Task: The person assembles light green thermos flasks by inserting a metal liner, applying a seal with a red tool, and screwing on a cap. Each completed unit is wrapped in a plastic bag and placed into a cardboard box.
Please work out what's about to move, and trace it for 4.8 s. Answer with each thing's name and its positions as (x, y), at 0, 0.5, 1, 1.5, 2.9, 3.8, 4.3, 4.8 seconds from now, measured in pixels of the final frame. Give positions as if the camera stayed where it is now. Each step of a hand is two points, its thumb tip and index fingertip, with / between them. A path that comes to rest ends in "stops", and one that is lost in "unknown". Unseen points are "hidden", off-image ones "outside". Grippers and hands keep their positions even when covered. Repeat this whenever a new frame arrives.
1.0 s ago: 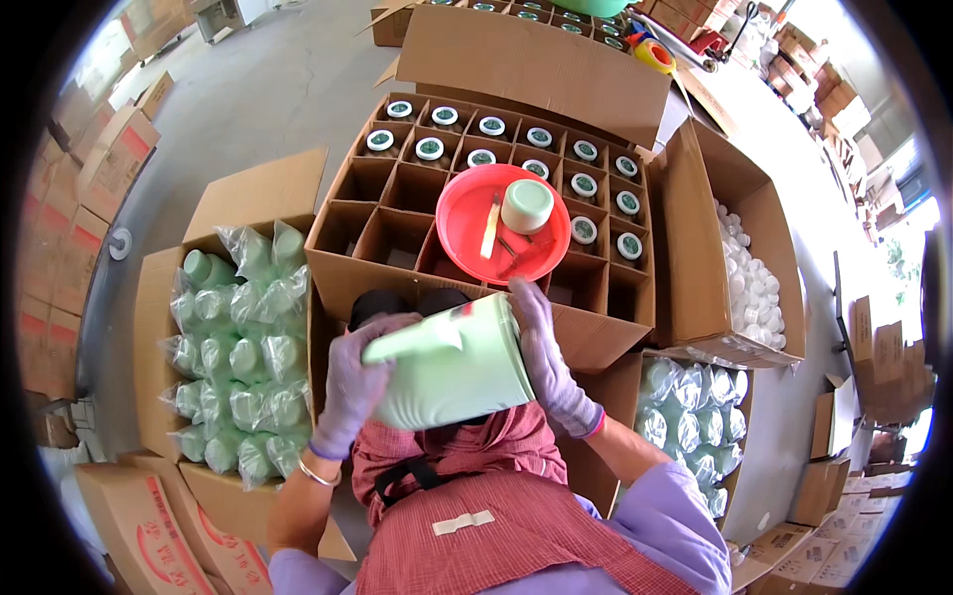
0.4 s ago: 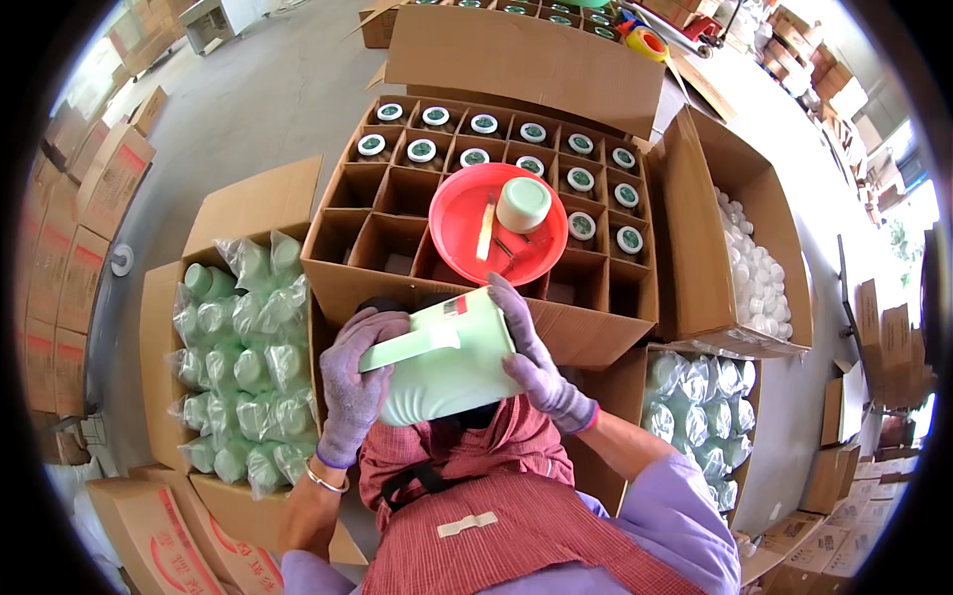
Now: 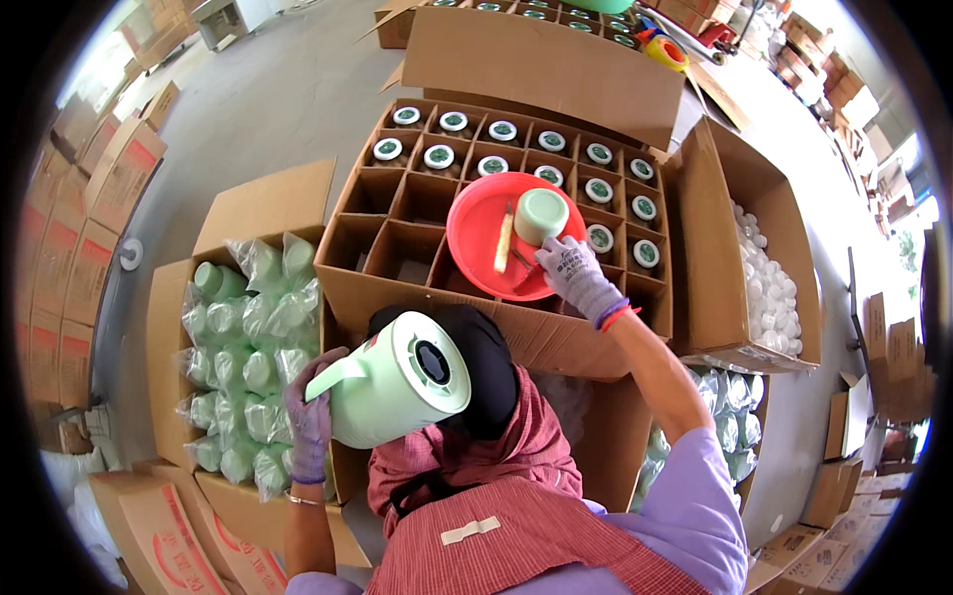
light green thermos flask: (395, 382) (387, 377) (385, 402) (463, 421) (377, 351) (346, 346) (345, 313) (341, 311)
red two-pronged tool: (529, 274) (489, 359) (464, 383) (464, 355) (552, 270) stops
light green cup cap: (539, 216) (539, 216) (539, 216) (539, 216) (539, 216) (539, 216) (536, 210) (438, 294)
left hand: (328, 367)/(338, 355) (332, 356)/(336, 346) (360, 355)/(369, 366) (403, 420)/(401, 397) (363, 409)/(373, 388) (346, 411)/(365, 399) (342, 373)/(354, 357) (346, 387)/(340, 368)
right hand: (540, 271)/(535, 263) (479, 350)/(468, 340) (461, 394)/(455, 392) (464, 369)/(463, 349) (756, 306)/(761, 295) (468, 321)/(457, 290) (528, 228)/(533, 178) (460, 279)/(431, 253)

